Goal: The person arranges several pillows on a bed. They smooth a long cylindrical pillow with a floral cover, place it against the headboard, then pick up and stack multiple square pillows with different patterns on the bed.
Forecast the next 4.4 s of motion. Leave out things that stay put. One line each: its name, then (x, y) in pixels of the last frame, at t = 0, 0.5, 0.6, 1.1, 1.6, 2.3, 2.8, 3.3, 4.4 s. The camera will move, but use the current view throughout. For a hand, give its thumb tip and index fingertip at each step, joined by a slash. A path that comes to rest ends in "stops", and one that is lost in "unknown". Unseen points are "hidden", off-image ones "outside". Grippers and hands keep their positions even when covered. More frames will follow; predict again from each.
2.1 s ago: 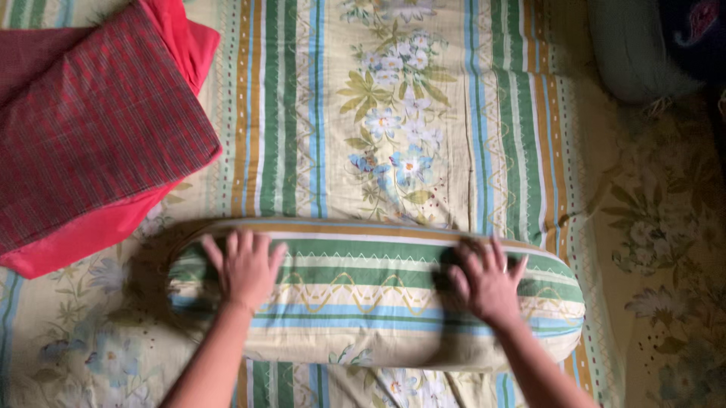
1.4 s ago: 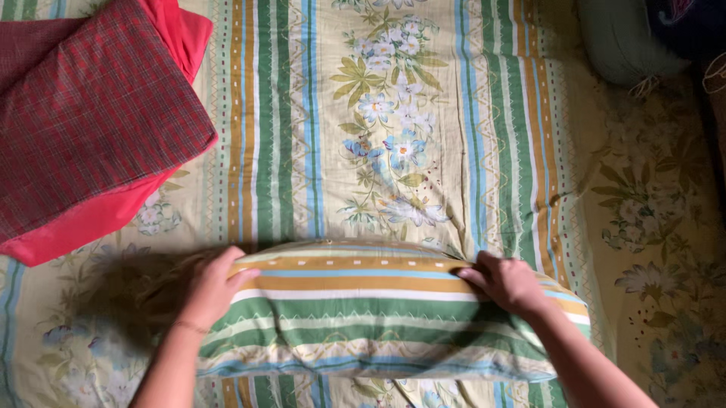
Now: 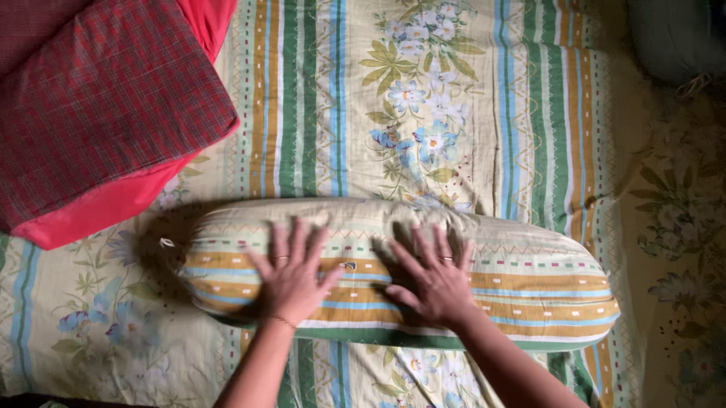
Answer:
striped floral bolster pillow: (397, 274) (393, 272) (391, 274) (383, 274) (388, 268) (402, 282) (406, 270) (409, 266) (456, 354)
left hand: (341, 268)/(322, 227) (319, 258)/(300, 220) (347, 268)/(328, 224) (407, 303)/(394, 256) (369, 343)/(367, 284) (288, 276)/(291, 252) (387, 283)/(374, 236) (341, 328)/(336, 255) (292, 284)/(300, 264)
right hand: (390, 289)/(394, 241) (442, 274)/(454, 235) (459, 281)/(472, 241) (483, 289)/(501, 254) (442, 339)/(447, 292) (542, 307)/(548, 262) (424, 309)/(423, 250) (455, 329)/(457, 257) outside/(553, 376)

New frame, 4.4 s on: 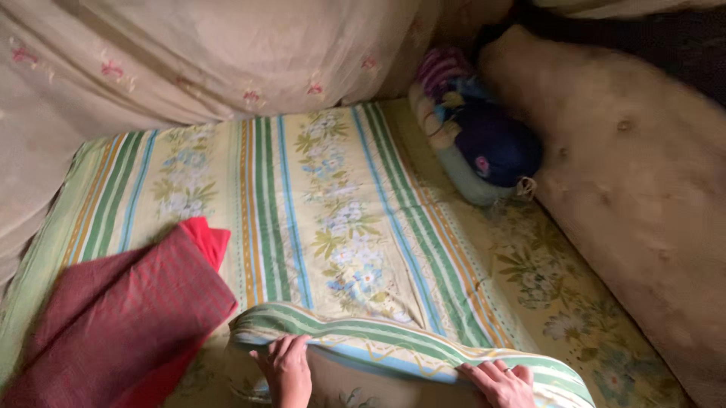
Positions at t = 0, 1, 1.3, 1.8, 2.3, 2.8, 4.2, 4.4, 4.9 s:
striped floral bolster pillow: (403, 365) outside outside (674, 384) (541, 222) (534, 120) (519, 103) (517, 103) (513, 101)
left hand: (304, 348)/(307, 335) (501, 350)/(516, 342) (557, 320)/(575, 315) (506, 229)/(516, 225) (486, 137)/(492, 135) (512, 32)/(517, 31) (546, 150)/(544, 137) (548, 157)/(549, 154) (547, 180)/(554, 169)
right hand: (475, 392)/(459, 362) outside outside outside (589, 276)/(604, 260) (579, 139)/(592, 132) (541, 166)/(558, 159) (544, 168)/(561, 160) (557, 181)/(568, 173)

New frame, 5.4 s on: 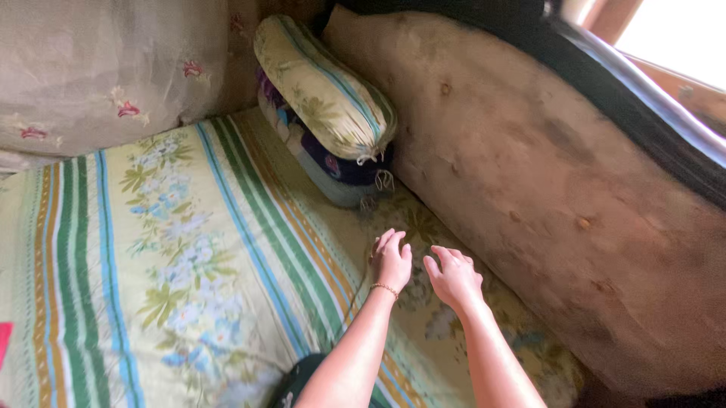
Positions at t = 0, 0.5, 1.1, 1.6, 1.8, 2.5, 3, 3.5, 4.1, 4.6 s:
striped floral bed sheet: (210, 295) (210, 295) (210, 295) (210, 295) (210, 295) (237, 387) (252, 369) (296, 336) (356, 319) (399, 315)
left hand: (407, 246)/(403, 234) (438, 326)/(428, 309) (366, 392)/(356, 371) outside outside outside outside outside outside/(533, 407) (576, 374)/(574, 362)
right hand: (426, 261)/(436, 248) (474, 342)/(480, 324) (382, 384)/(393, 369) outside outside outside outside outside outside (598, 352)/(604, 354)

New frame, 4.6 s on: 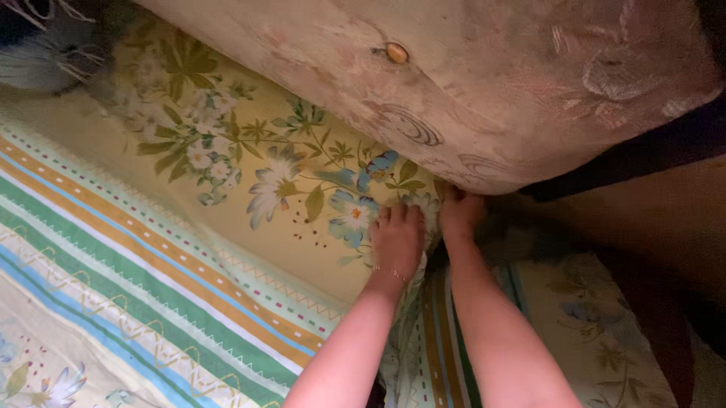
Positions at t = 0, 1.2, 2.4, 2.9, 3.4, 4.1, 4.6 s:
striped floral ruffled pillow: (544, 334) (544, 334) (544, 334) (554, 315) (560, 317) outside outside
striped floral bed sheet: (170, 261) (134, 297) (232, 183) stops
left hand: (420, 223)/(415, 210) (343, 333)/(343, 316) outside/(439, 391) (465, 348)/(429, 312) (452, 358)/(454, 333) outside outside
right hand: (445, 181)/(455, 179) (421, 277)/(418, 269) (481, 385)/(484, 380) (663, 360)/(723, 362) (635, 359)/(679, 361) outside outside

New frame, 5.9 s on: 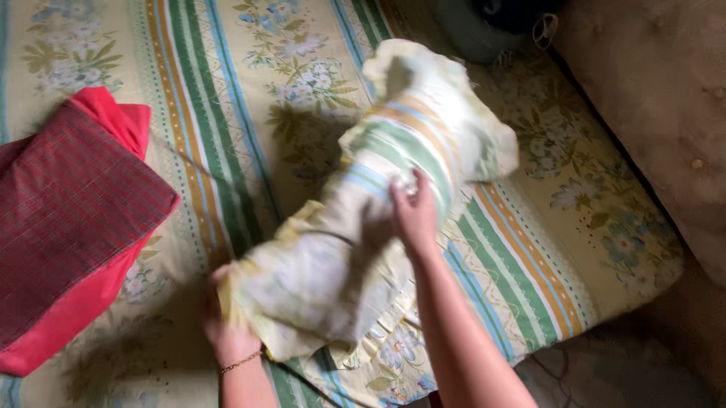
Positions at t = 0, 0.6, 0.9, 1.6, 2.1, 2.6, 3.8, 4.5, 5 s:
striped floral ruffled pillow: (369, 204) (329, 212) stops
blue and pink ruffled pillow: outside outside outside outside outside outside outside (464, 197) (352, 206)
left hand: (218, 275)/(216, 265) (389, 287)/(384, 272) (429, 321)/(424, 303) (568, 389)/(571, 375) outside/(620, 398) outside outside/(648, 380) (404, 228)/(380, 206) (406, 272)/(383, 244)
right hand: (393, 188)/(414, 169) (403, 281)/(413, 267) (445, 319)/(452, 307) (567, 384)/(572, 377) outside outside outside (617, 218)/(624, 191) (434, 264)/(436, 252)

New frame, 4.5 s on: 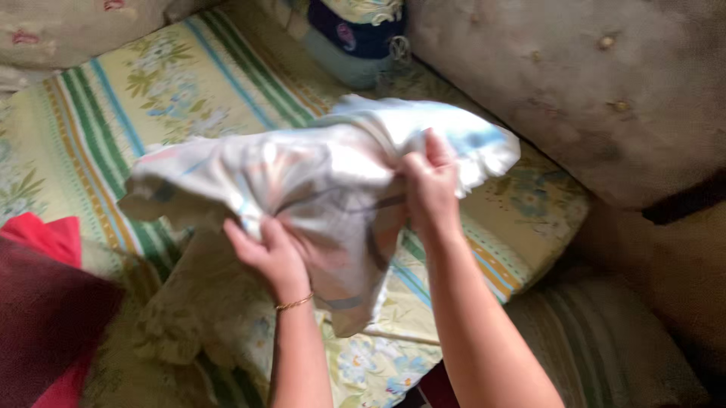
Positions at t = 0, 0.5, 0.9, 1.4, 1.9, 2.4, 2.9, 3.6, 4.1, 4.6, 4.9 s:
blue and pink ruffled pillow: (329, 187) (262, 229) stops
pale green striped pillow: (601, 346) (601, 346) (601, 346) (601, 346) (601, 346) (601, 346) (597, 350) (616, 337) (685, 346) (704, 357) (683, 302)
left hand: (268, 222)/(248, 212) (313, 269)/(287, 250) (356, 278)/(346, 256) (434, 298)/(429, 276) (512, 324)/(511, 304) (581, 331)/(582, 313) (584, 341)/(582, 318) (583, 346)/(568, 328) (598, 331)/(581, 319) (594, 331)/(594, 360) (533, 301)/(531, 313)
right hand: (409, 162)/(405, 141) (333, 254)/(336, 244) (369, 268)/(370, 260) (443, 296)/(445, 291) (525, 330)/(527, 328) (592, 347)/(592, 352) (598, 385)/(606, 400) (639, 353)/(644, 358) outside outside outside

